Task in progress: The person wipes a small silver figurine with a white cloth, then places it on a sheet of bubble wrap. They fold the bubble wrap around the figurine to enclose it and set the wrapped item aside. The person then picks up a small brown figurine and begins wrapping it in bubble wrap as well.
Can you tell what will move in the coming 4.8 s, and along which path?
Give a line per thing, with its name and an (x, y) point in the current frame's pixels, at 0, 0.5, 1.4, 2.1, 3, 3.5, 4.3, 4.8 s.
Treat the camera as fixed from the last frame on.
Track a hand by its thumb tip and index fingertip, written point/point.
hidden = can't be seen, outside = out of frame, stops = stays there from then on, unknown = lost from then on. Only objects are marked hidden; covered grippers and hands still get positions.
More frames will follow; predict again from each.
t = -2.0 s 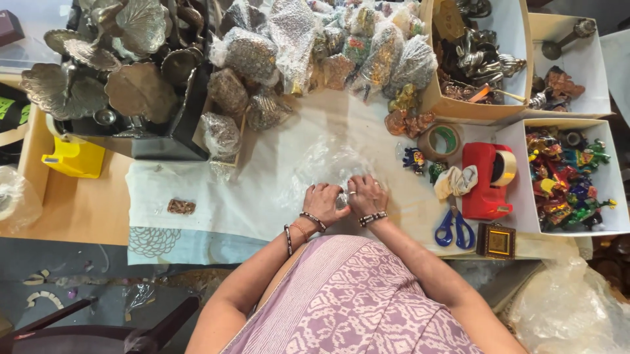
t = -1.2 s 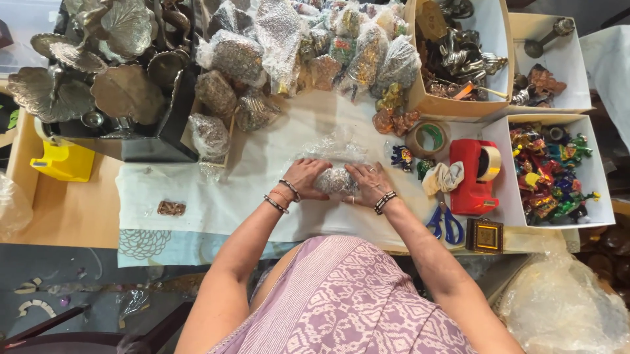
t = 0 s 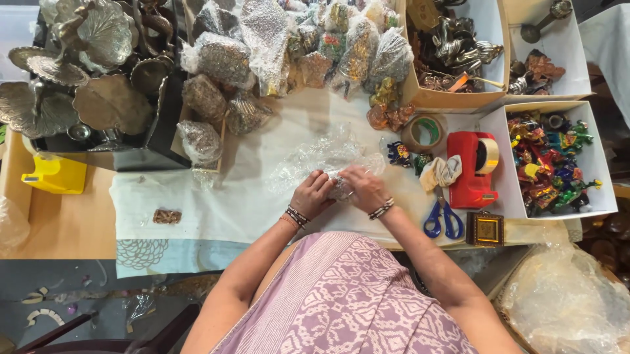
silver figurine in bubble wrap: (338, 177) (334, 176) (333, 173) (342, 179) (334, 182) (347, 187) (333, 186) (331, 186)
left hand: (333, 200)/(334, 180) (334, 201)/(331, 176) (327, 159)/(317, 138) (341, 204)/(348, 194) (335, 209)/(341, 202) (328, 205)/(342, 180) (324, 207)/(326, 178) (308, 196)/(310, 191)
right hand: (346, 182)/(343, 171) (338, 178)/(342, 173) (339, 193)/(335, 173) (345, 201)/(344, 194) (340, 212)/(337, 183) (376, 214)/(362, 201) (336, 200)/(340, 173) (336, 201)/(340, 173)

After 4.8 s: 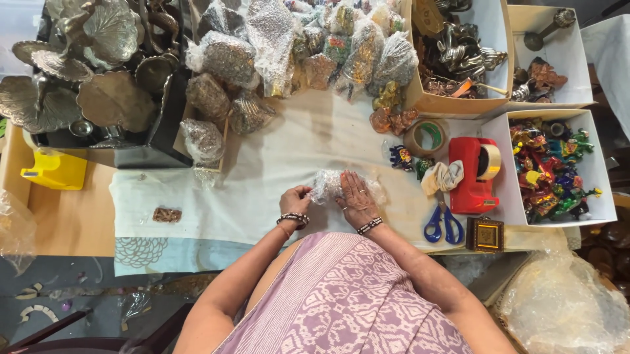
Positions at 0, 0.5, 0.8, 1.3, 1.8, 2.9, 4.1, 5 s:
silver figurine in bubble wrap: (333, 186) (336, 186) (336, 184) (332, 186) (337, 188) (340, 185) (353, 181) (329, 162)
left hand: (310, 195)/(312, 191) (333, 182)/(316, 177) (330, 183)/(313, 169) (310, 197)/(301, 192) (331, 180)/(319, 173) (336, 186)/(321, 182) (332, 193)/(333, 173) (330, 190)/(307, 170)
right hand: (338, 201)/(343, 173) (338, 200)/(342, 174) (338, 200)/(342, 174) (338, 200)/(342, 175) (340, 200)/(343, 174) (340, 199)/(343, 174) (380, 166)/(379, 157) (334, 173)/(334, 172)

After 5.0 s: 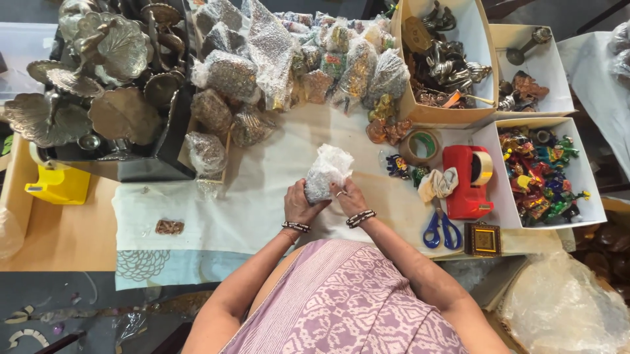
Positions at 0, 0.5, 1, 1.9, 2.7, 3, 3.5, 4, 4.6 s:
silver figurine in bubble wrap: (327, 174) (328, 180) (324, 204) (323, 209) (316, 213) (316, 194) (323, 176) (342, 173) (340, 191)
left hand: (329, 201)/(306, 182) (324, 186)/(322, 179) (321, 197)/(321, 188) (323, 224)/(316, 220) (320, 222)/(313, 203) (324, 204)/(315, 188) (331, 187)/(313, 178) (343, 204)/(335, 181) (334, 187)/(334, 180)
right hand: (332, 185)/(332, 184) (334, 183)/(332, 177) (335, 197)/(331, 196) (327, 222)/(333, 210) (325, 218)/(324, 203) (327, 198)/(326, 179) (332, 207)/(331, 178) (337, 185)/(351, 173) (352, 176)/(346, 182)

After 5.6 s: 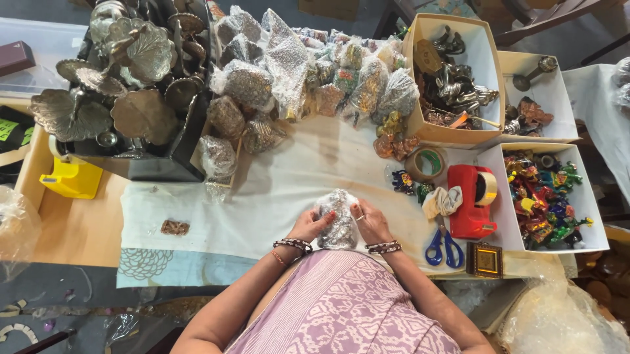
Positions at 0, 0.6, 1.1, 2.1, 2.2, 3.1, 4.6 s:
silver figurine in bubble wrap: (338, 220) (324, 129) (322, 110) (317, 113) stops
left hand: (333, 215)/(337, 214) (326, 132)/(321, 124) (322, 121)/(316, 111) (310, 197)/(303, 170) (306, 202)/(301, 177) (298, 221)/(291, 197) unknown
right hand: (352, 206)/(350, 202) (351, 212)/(361, 186) (351, 210)/(361, 182) (348, 212)/(357, 186) (348, 213)/(357, 187) (361, 256)/(363, 231) (380, 265)/(369, 241)

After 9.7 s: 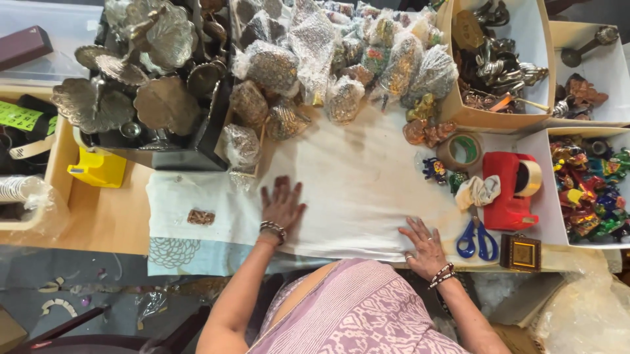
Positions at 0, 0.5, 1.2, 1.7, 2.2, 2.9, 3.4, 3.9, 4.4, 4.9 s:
small copper-brown figurine: (415, 133) (415, 133) (415, 133) (415, 133) (414, 127) (389, 175) (378, 192) stops
left hand: (305, 204)/(300, 183) (305, 185)/(294, 164) (315, 195)/(304, 173) (324, 197)/(313, 173) stops
right hand: (408, 255)/(400, 229) (408, 254)/(400, 226) (408, 254)/(398, 224) (401, 213)/(405, 201) (410, 130)/(412, 116) (390, 181)/(391, 174) (380, 194)/(382, 175) (381, 188)/(393, 185) (404, 211)/(415, 196) (398, 247)/(405, 226)

